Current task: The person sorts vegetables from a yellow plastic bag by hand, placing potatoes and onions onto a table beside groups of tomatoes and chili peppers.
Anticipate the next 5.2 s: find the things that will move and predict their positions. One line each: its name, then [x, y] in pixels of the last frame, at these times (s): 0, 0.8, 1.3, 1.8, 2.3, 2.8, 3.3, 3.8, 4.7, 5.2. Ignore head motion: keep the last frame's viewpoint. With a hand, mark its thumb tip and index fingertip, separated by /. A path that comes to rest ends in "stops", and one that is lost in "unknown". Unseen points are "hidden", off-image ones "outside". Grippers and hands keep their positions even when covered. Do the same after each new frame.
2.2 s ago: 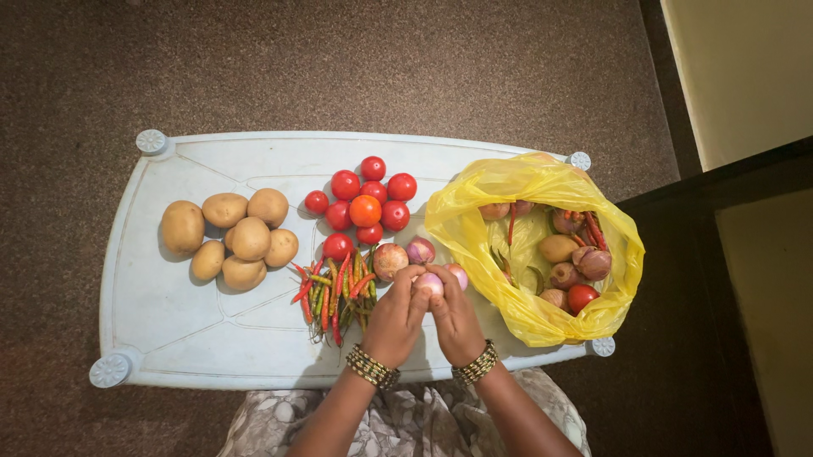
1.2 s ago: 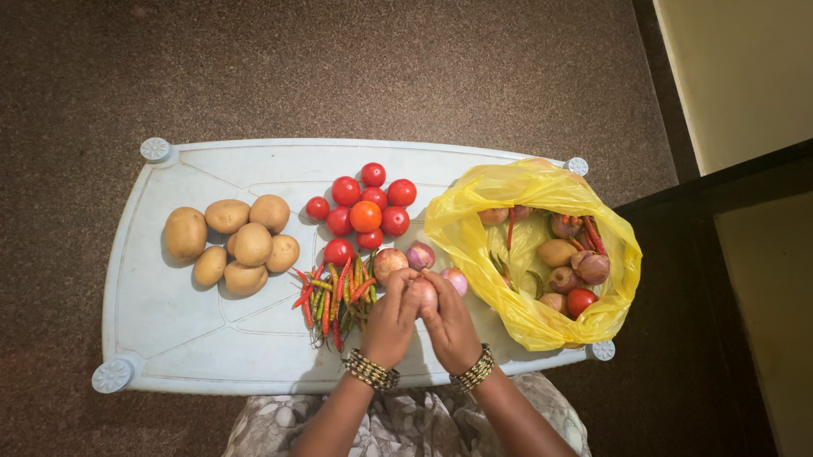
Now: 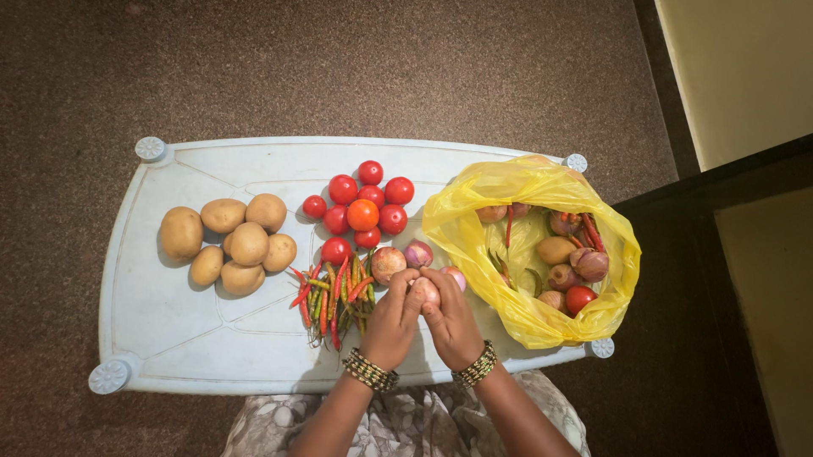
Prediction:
left hand: [417, 289]/[415, 273] [415, 287]/[417, 277] [437, 303]/[429, 273] [411, 283]/[416, 275] [441, 307]/[430, 274] [409, 287]/[411, 276] [437, 308]/[423, 276] [408, 286]/[412, 275] [404, 282]/[412, 273] [437, 305]/[423, 271]
right hand: [423, 303]/[425, 270] [423, 303]/[428, 270] [447, 284]/[425, 281] [416, 309]/[426, 270] [448, 285]/[425, 275] [414, 311]/[419, 273] [443, 286]/[421, 275] [413, 306]/[422, 270] [412, 306]/[422, 270] [445, 284]/[422, 285]

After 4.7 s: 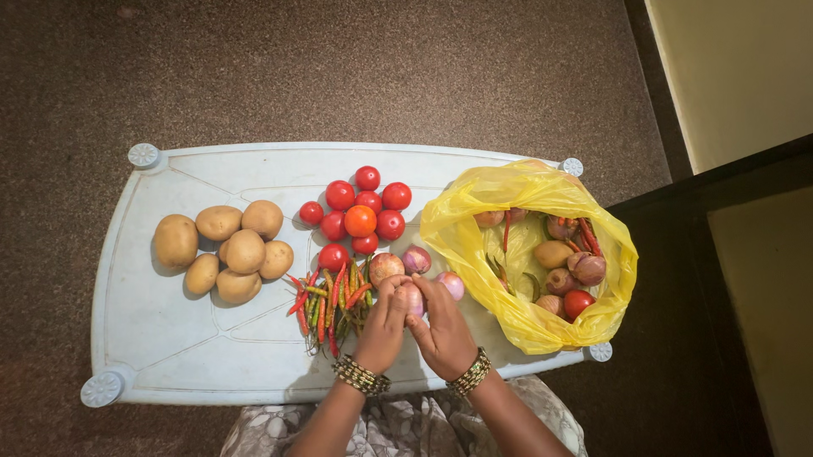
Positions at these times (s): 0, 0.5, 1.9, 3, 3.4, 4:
pinkish-red onion: [409, 300] [427, 297] [417, 292] [422, 292] [413, 292] [426, 300]
left hand: [401, 289]/[409, 279] [435, 312]/[420, 278] [414, 293]/[410, 278] [428, 304]/[417, 271] [406, 291]/[404, 275] [435, 317]/[424, 281]
right hand: [409, 313]/[419, 276] [442, 289]/[419, 290] [425, 297]/[418, 273] [436, 288]/[416, 276] [416, 306]/[419, 273] [443, 287]/[417, 283]

